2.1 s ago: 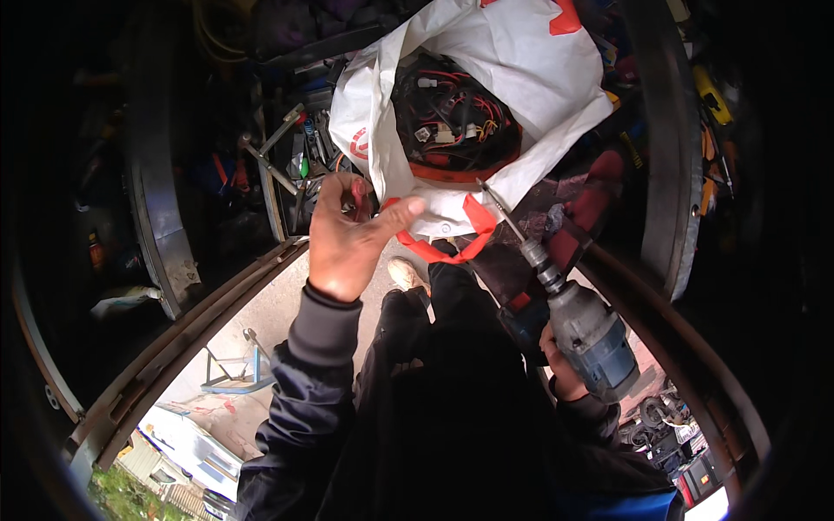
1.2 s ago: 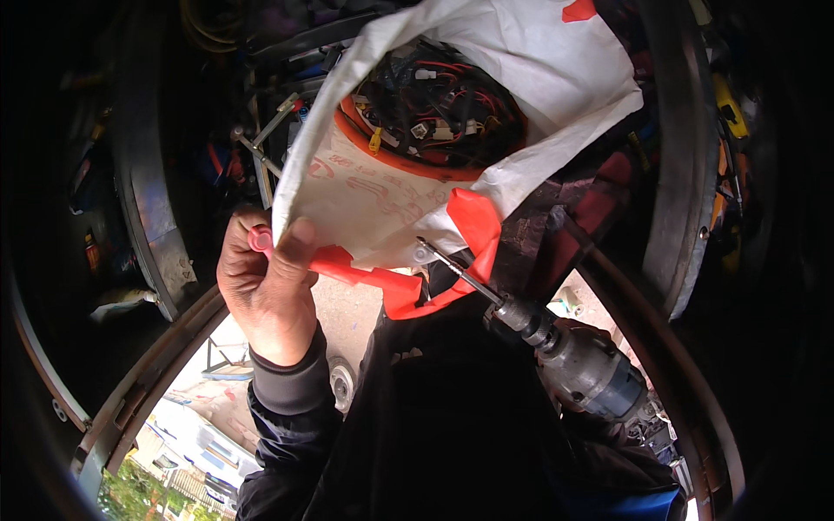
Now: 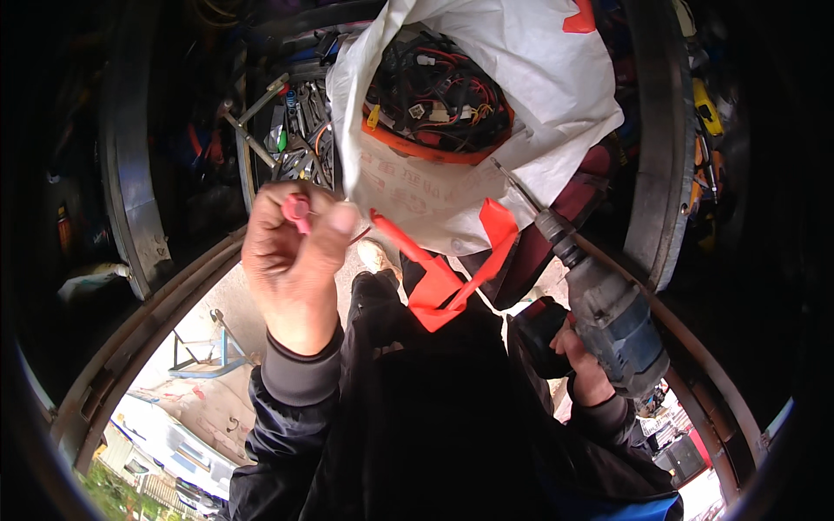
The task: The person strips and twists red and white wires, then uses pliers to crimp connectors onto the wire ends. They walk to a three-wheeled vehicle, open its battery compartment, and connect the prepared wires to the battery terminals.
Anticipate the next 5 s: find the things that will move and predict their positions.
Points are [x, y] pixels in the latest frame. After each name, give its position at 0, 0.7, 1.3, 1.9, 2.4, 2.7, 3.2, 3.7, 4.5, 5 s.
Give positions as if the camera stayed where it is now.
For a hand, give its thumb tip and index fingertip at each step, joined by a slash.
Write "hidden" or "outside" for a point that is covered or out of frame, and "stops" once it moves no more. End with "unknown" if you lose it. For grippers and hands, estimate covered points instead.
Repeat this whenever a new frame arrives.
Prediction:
cordless impact driver: [610, 319] [503, 402] [415, 227] [442, 103] [450, 110] stops
short red wire with terminal: [308, 219] [286, 391] [285, 387] [287, 390] [319, 372] [323, 396] [323, 380] [320, 378] [409, 443] [389, 427]
left hand: [340, 215]/[311, 217] [228, 396]/[225, 389] [240, 403]/[228, 387] [237, 397]/[243, 392] [273, 376]/[281, 366] [287, 381]/[295, 372] [320, 389]/[318, 369] [323, 388]/[330, 382] [411, 445]/[413, 436] [413, 438]/[417, 430]
right hand: [568, 333]/[564, 334] [491, 407]/[489, 372] [451, 252]/[459, 194] [468, 144]/[473, 104] [331, 380]/[314, 360] [331, 399]/[308, 380] [319, 374]/[317, 369] [321, 378]/[323, 374] [426, 460]/[424, 450] [427, 441]/[423, 434]

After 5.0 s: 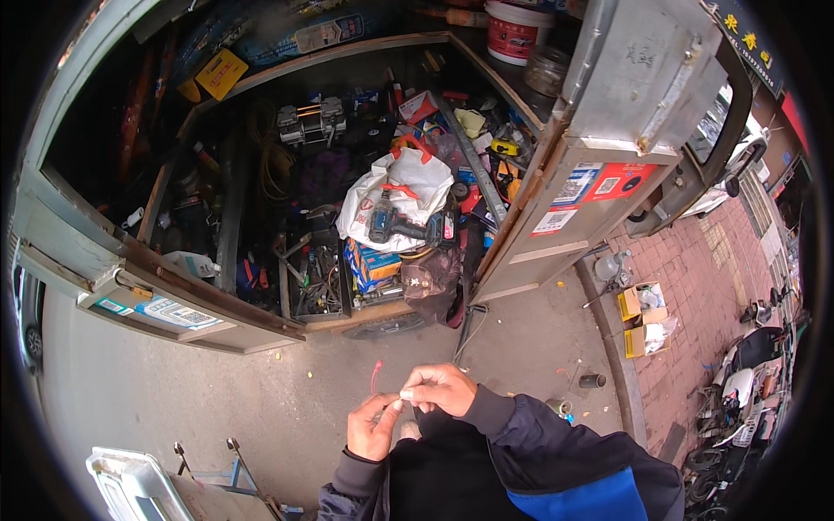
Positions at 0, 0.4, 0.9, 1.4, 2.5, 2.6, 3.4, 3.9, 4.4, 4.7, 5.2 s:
short red wire with terminal: [374, 384] [367, 345] [356, 339] [305, 358] [284, 436] [281, 439] [270, 483] [280, 449] [278, 411] [284, 418] [365, 433]
gray-handled cutting pliers: hidden hidden hidden hidden hidden hidden [267, 469] [274, 423] [345, 381] [367, 424] [428, 449]
left hand: [399, 405]/[403, 402] [387, 366]/[390, 364] [366, 363]/[370, 366] [317, 380]/[321, 381] [266, 465]/[264, 455] [263, 468]/[261, 459] [283, 493]/[285, 481] [283, 459]/[288, 454] [278, 423]/[288, 423] [282, 428]/[292, 428] [351, 426]/[358, 433]
right hand: [408, 394]/[406, 398] [393, 350]/[396, 355] [365, 347]/[376, 346] [313, 364]/[323, 369] [337, 268]/[342, 275] [343, 265]/[350, 272] [318, 482]/[293, 475] [314, 465]/[270, 435] [361, 428]/[342, 385] [385, 456]/[381, 408] [439, 483]/[457, 441]

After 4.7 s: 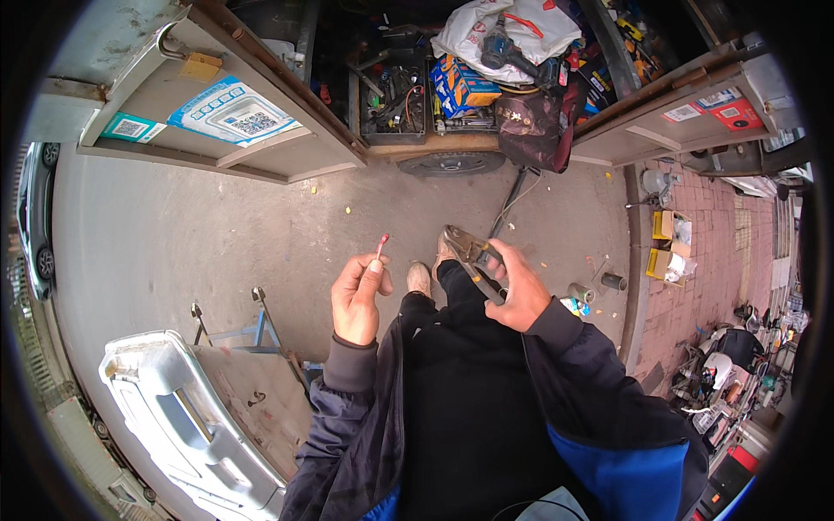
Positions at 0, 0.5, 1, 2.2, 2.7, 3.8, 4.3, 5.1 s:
short red wire with terminal: [379, 250] [474, 272] [597, 285] [600, 231] [532, 243] [351, 184] [391, 94] [381, 93]
gray-handled cutting pliers: [474, 260] [531, 298] [588, 315] [606, 260] [557, 262] [394, 194] [444, 112] [441, 111]
left hand: [376, 263]/[387, 263] [463, 262]/[466, 271] [596, 283]/[589, 290] [602, 236]/[598, 243] [531, 247]/[535, 252] [349, 198]/[360, 198] [388, 103]/[399, 101] [380, 101]/[390, 97]
right hand: [489, 303]/[494, 242] [532, 341]/[557, 294] [573, 351]/[603, 319] [602, 300]/[624, 250] [573, 297]/[576, 241] [446, 218]/[414, 153] [480, 141]/[446, 75] [477, 146]/[441, 68]

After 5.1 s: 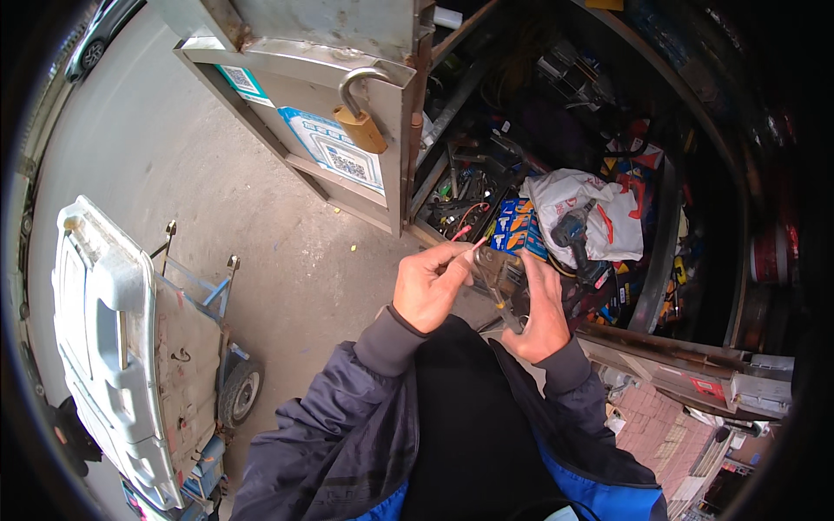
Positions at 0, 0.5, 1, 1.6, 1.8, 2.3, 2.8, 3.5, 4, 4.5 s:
short red wire with terminal: [474, 245] [457, 248] [452, 238] [440, 231] [442, 231] [451, 231] [452, 239] [458, 241] [455, 243] [428, 232]
gray-handled cutting pliers: [503, 283] [492, 280] [487, 271] [492, 270] [492, 270] [496, 271] [504, 275] [503, 280] [499, 283] [498, 287]
left hand: [470, 254]/[478, 251] [454, 261]/[465, 258] [447, 250]/[458, 245] [455, 255]/[465, 247] [455, 255]/[466, 247] [459, 259]/[469, 247] [461, 273]/[470, 250] [460, 276]/[473, 258] [459, 277]/[470, 261] [470, 289]/[467, 274]
right hand: [507, 325]/[529, 251] [511, 325]/[515, 257] [513, 319]/[521, 239] [514, 319]/[522, 240] [514, 316]/[520, 239] [517, 318]/[526, 241] [532, 319]/[540, 242] [529, 319]/[532, 252] [521, 327]/[531, 249] [525, 332]/[525, 260]

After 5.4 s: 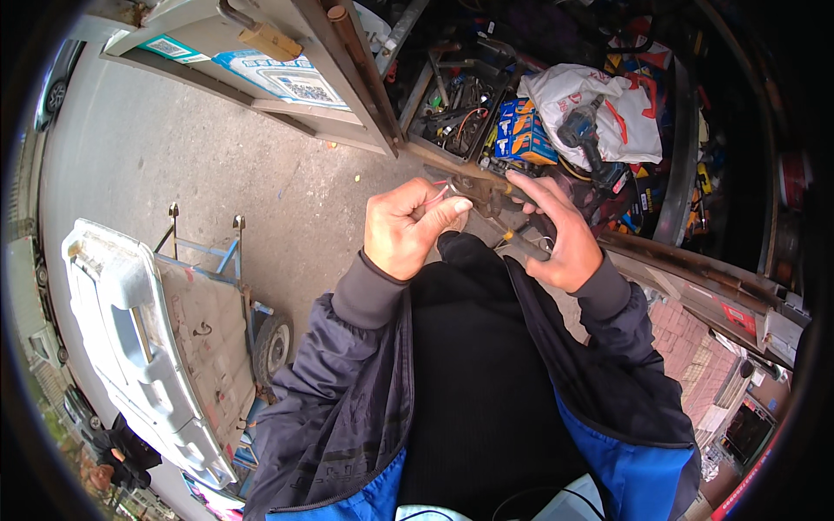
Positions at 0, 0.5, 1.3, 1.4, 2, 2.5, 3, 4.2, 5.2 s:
short red wire with terminal: [435, 197] [441, 163] [421, 164] [431, 170] [447, 194] [441, 195] [471, 204] [435, 222] [443, 199]
gray-handled cutting pliers: [495, 204] [496, 201] [493, 207] [490, 210] [491, 207] [486, 206] [512, 209] [472, 240] [489, 208]
left hand: [460, 203]/[436, 223] [434, 183]/[443, 200] [460, 215]/[441, 218] [467, 215]/[441, 217] [467, 208]/[438, 226] [462, 202]/[438, 224] [453, 198]/[461, 217] [451, 230]/[431, 247] [428, 202]/[431, 215]
right hand: [533, 253]/[518, 171] [532, 261]/[516, 173] [524, 261]/[509, 181] [526, 263]/[502, 183] [526, 256]/[513, 176] [521, 250]/[511, 174] [530, 279]/[503, 198] [504, 285]/[491, 225] [495, 249]/[513, 205]

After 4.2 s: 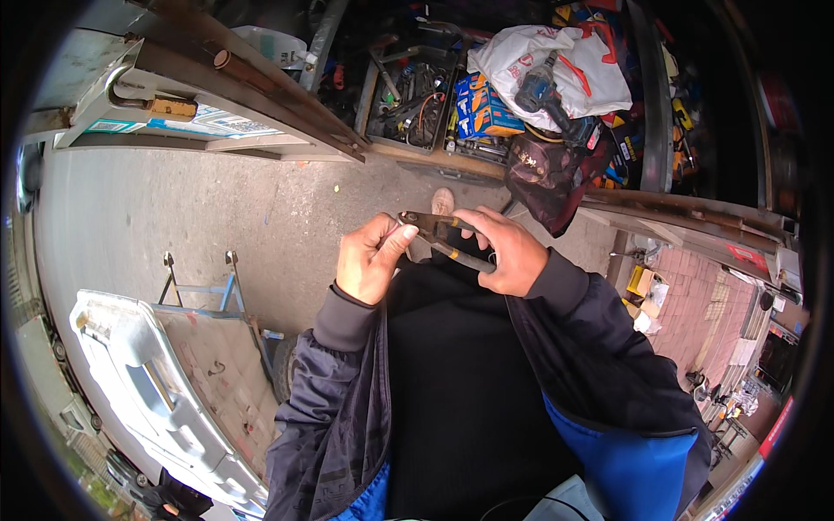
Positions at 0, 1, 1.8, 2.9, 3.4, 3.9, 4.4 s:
short red wire with terminal: [395, 224] [401, 199] [384, 220] [441, 185] [355, 264] [371, 273] [390, 252]
gray-handled cutting pliers: [440, 233] [459, 194] [420, 133] stops
left hand: [412, 229]/[397, 250] [383, 206]/[393, 217] [364, 224]/[368, 243] [426, 193]/[424, 202] [338, 284]/[346, 289] [358, 291]/[367, 294] [380, 269]/[387, 275]
right hand: [483, 272]/[457, 214] [473, 235]/[484, 185] [413, 154]/[437, 142] [446, 162]/[450, 154] [436, 221]/[439, 207] [499, 111]/[512, 117] [503, 109]/[507, 115]

